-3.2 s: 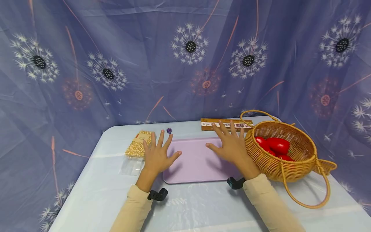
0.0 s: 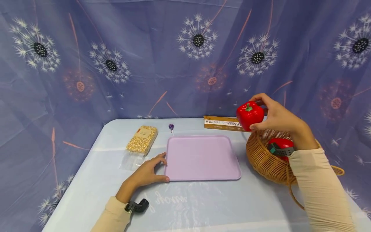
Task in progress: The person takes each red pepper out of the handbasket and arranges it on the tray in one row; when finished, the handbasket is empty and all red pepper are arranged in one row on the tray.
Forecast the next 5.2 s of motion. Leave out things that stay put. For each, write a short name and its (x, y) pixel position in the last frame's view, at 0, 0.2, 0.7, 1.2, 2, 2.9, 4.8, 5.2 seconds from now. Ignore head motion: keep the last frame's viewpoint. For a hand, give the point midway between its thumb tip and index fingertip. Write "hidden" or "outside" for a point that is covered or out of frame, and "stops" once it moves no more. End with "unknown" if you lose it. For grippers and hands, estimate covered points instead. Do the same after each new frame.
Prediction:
red bell pepper: (250, 116) (228, 112) (183, 126) (175, 137) stops
right hand: (252, 115) (230, 110) (184, 125) (174, 136) (174, 137) (201, 123) unknown

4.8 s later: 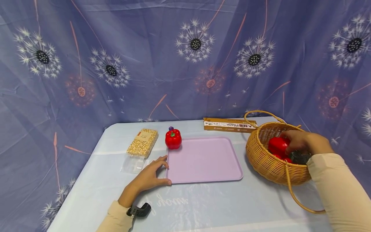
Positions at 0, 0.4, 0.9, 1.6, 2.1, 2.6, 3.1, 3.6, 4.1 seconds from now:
red bell pepper: hidden (280, 143) (276, 121) (233, 105) (210, 114) (194, 131) (190, 137) stops

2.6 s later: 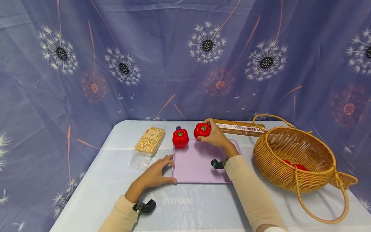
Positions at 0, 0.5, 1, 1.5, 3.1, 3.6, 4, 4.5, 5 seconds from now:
red bell pepper: (202, 131) (198, 137) stops
red bell pepper: (286, 162) (286, 162) (286, 162) (286, 162) (285, 162) (284, 159) (284, 157) (278, 150) (280, 144)
right hand: (201, 131) (196, 136) (195, 136) (205, 127) (276, 162) unknown

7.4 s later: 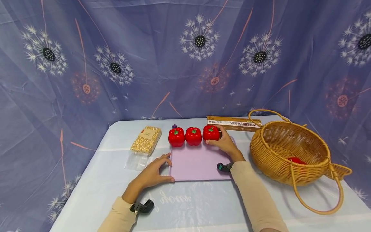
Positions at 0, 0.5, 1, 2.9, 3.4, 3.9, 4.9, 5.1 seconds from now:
red bell pepper: (296, 161) (296, 161) (296, 161) (296, 161) (296, 159) (290, 145) (276, 114) (270, 107)
right hand: (210, 134) (209, 134) (213, 125) (289, 163) (290, 161) unknown

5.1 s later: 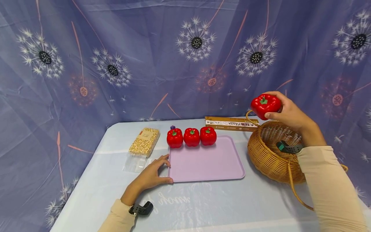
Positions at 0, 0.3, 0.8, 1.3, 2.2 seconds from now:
red bell pepper: (266, 106) (256, 101) (236, 111) (227, 130) (225, 134)
right hand: (266, 104) (257, 98) (238, 107) (228, 126) (226, 131)

